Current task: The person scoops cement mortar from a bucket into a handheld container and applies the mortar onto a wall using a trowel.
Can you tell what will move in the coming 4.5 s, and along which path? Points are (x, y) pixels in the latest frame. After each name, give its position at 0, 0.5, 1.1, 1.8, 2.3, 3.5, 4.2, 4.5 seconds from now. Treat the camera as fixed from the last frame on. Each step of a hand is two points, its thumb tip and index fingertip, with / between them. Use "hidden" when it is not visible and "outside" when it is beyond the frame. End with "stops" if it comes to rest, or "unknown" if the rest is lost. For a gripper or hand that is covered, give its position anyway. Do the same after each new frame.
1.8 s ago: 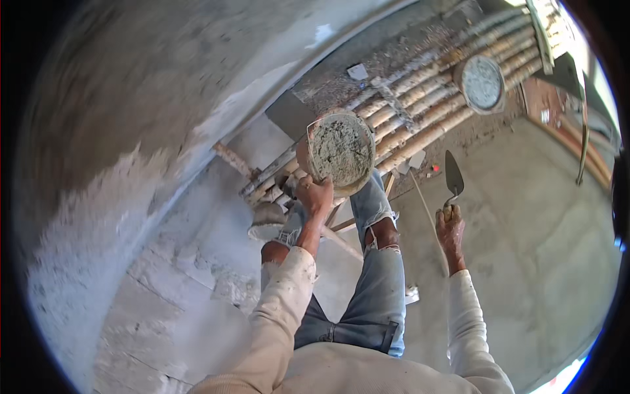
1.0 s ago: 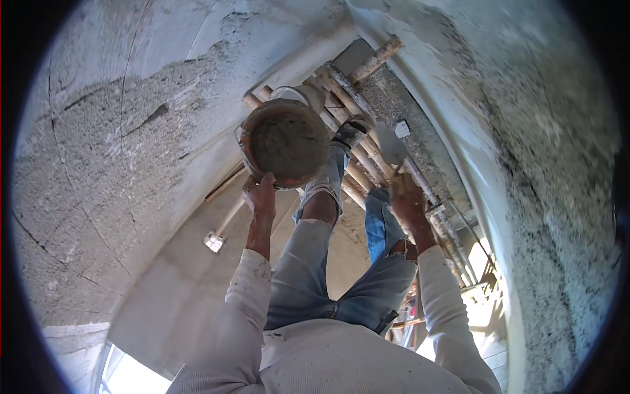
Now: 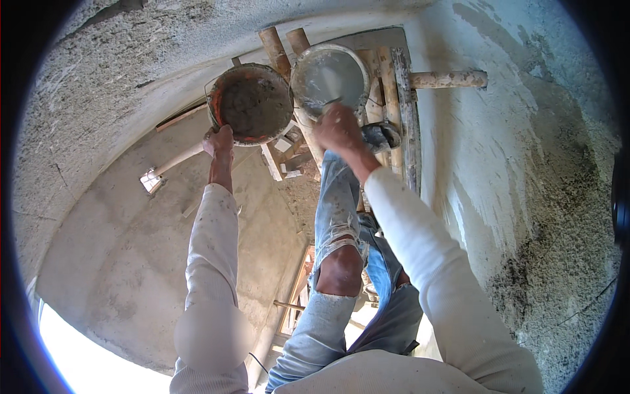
orange mortar bucket: (250, 104) (231, 125) (437, 270) (479, 351) (462, 352) (397, 266) stops
wooden-handled trowel: (325, 98) (342, 146) (445, 290) (502, 380) (463, 356) (356, 286) (384, 264) (394, 266)
left hand: (226, 128)/(224, 127) (214, 157)/(212, 157) (355, 313)/(358, 304) (442, 366)/(444, 363) (431, 365)/(427, 362) (397, 263)/(401, 257) stops
right hand: (311, 127)/(322, 121) (349, 189)/(355, 174) (416, 313)/(423, 306) (485, 390)/(483, 387) (447, 366)/(449, 366) (348, 291)/(342, 287) (381, 266)/(376, 266) (391, 268)/(387, 267)

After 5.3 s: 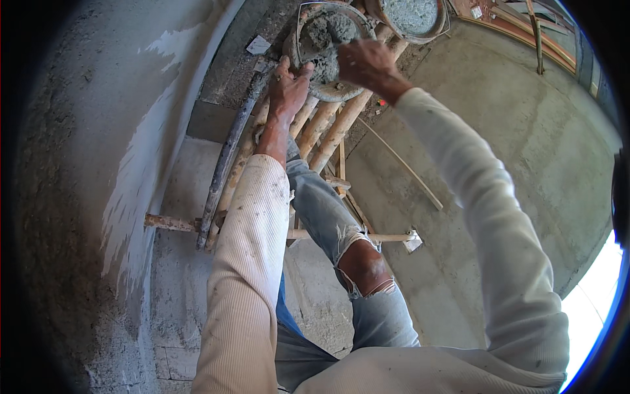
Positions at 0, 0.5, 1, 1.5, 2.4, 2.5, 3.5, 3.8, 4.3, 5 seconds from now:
orange mortar bucket: (333, 51) (332, 49) (332, 51) (328, 51) (330, 51) (330, 51) (332, 51) (320, 65) (275, 213) (205, 373)
wooden-handled trowel: (337, 45) (346, 54) (360, 37) (332, 76) (355, 61) (358, 52) (381, 61) (374, 76) (320, 245) hidden
left hand: (307, 62)/(294, 59) (307, 61)/(297, 57) (306, 64)/(301, 61) (303, 64)/(298, 59) (306, 60)/(299, 57) (306, 60)/(299, 57) (307, 64)/(288, 56) (295, 87)/(280, 74) (253, 283)/(233, 246) (220, 393)/(195, 383)
right hand: (351, 61)/(358, 69) (356, 73)/(360, 75) (365, 59)/(366, 55) (333, 69)/(332, 87) (369, 76)/(367, 76) (381, 76)/(381, 74) (377, 90)/(378, 91) (378, 100)/(381, 103) (335, 265)/(336, 252) outside

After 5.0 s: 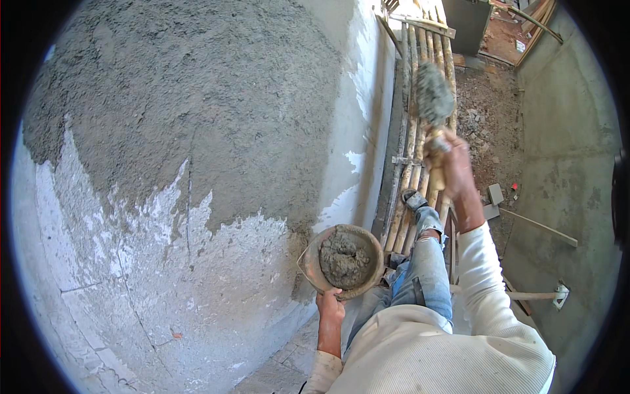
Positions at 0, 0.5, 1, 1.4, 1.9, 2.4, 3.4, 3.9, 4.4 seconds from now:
orange mortar bucket: (343, 261) (331, 292) (352, 252) (344, 242) (333, 289) (337, 272) (328, 284) (322, 325) (345, 299)
wooden-handled trowel: (434, 114) (301, 195) (364, 252) (368, 173) (280, 98) (336, 269) (290, 246) (195, 242) (348, 300)
left hand: (339, 290)/(328, 280) (332, 320)/(320, 311) (344, 284)/(333, 270) (338, 274)/(325, 260) (332, 316)/(318, 306) (334, 299)/(322, 292) (327, 310)/(315, 301) (326, 346)/(315, 338) (340, 323)/(329, 314)
right hand: (433, 141)/(424, 135) (311, 203)/(313, 198) (375, 266)/(381, 265) (387, 202)/(375, 204) (305, 134)/(303, 133) (360, 274)/(361, 268) (316, 276)/(304, 265) (222, 286)/(224, 283) (368, 305)/(369, 301)

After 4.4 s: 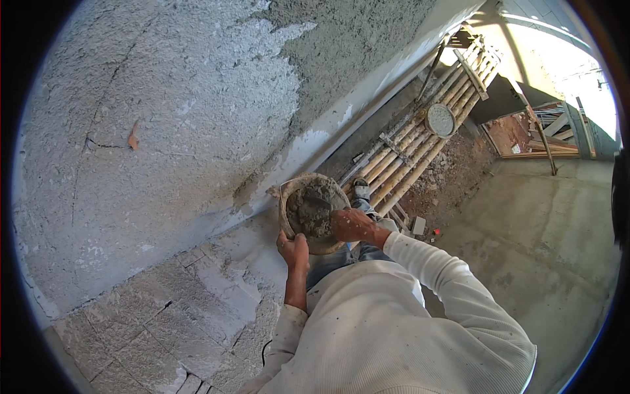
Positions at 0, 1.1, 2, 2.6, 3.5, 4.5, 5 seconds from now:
orange mortar bucket: (314, 213) (294, 207) (312, 204) (340, 174) (261, 242) (321, 181) (285, 200)
wooden-handled trowel: (324, 213) (468, 118) (324, 202) (347, 194) hidden (335, 202) (478, 38)
left hand: (298, 236)/(286, 222) (282, 233)/(271, 219) (289, 229)/(269, 210) (316, 202)/(309, 179) (256, 263)/(246, 256) (298, 208)/(283, 187) (273, 228)/(258, 214)
right hand: (343, 225)/(345, 222) (440, 145)/(440, 131) (337, 223)/(336, 215) (353, 213)/(344, 208) unknown

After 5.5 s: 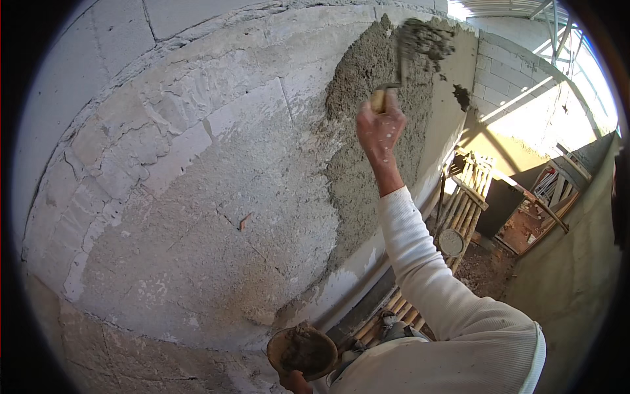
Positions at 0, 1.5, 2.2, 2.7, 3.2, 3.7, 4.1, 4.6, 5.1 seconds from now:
orange mortar bucket: (302, 353) (337, 309) (301, 352) (343, 311) (374, 276) (337, 294) (307, 325) (347, 299) (389, 268)
wooden-handled trowel: (398, 69) (378, 245) (263, 216) (348, 304) (382, 288) (471, 163) (526, 159) (366, 282) (384, 281)
left hand: (298, 370)/(287, 364) (323, 330)/(312, 321) (299, 371)/(284, 363) (325, 328)/(309, 316) (356, 297)/(350, 284) (326, 314)/(313, 304) (301, 345)/(283, 336) (335, 316)/(322, 306) (369, 289)/(363, 275)
right hand: (370, 129)/(373, 121) (391, 265)/(375, 260) (281, 253)/(281, 233) (365, 322)/(369, 321) (388, 296)/(379, 299) (469, 183)/(464, 176) (496, 152)/(501, 153) (375, 293)/(372, 289) (395, 291)/(388, 295)

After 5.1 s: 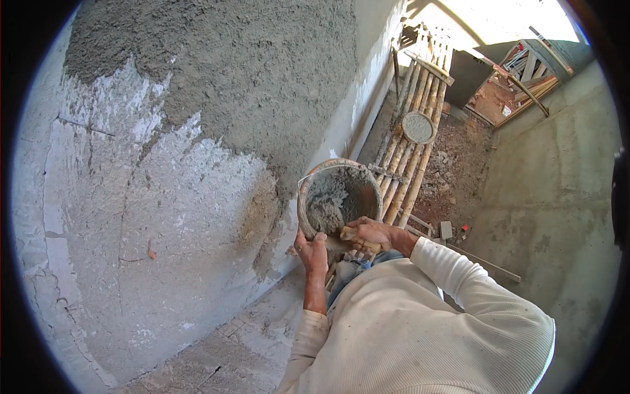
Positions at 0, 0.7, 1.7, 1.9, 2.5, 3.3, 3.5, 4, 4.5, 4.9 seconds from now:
orange mortar bucket: (340, 203) (312, 232) (327, 245) (331, 228) (328, 211) (299, 244) (277, 270) (279, 290) (318, 235) (327, 211)
wooden-handled trowel: (337, 224) (381, 178) (337, 230) (347, 232) (330, 232) (377, 178) (448, 165) (272, 194) (331, 234) (346, 214)
left hand: (322, 236)/(312, 218) (303, 259)/(291, 247) (316, 270)/(305, 263) (320, 251)/(308, 239) (313, 247)/(306, 229) (291, 271)/(279, 260) (273, 294)/(260, 284) (281, 316)/(264, 308) (303, 259)/(296, 245) (306, 242)/(298, 222)
right hand: (351, 235)/(346, 239) (392, 198)/(382, 194) (346, 245)/(344, 241) (357, 234)/(355, 229) (344, 236)/(341, 241) (381, 203)/(370, 198) (442, 186)/(438, 178) (290, 218)/(286, 214) (343, 250)/(344, 246) (355, 227)/(354, 230)

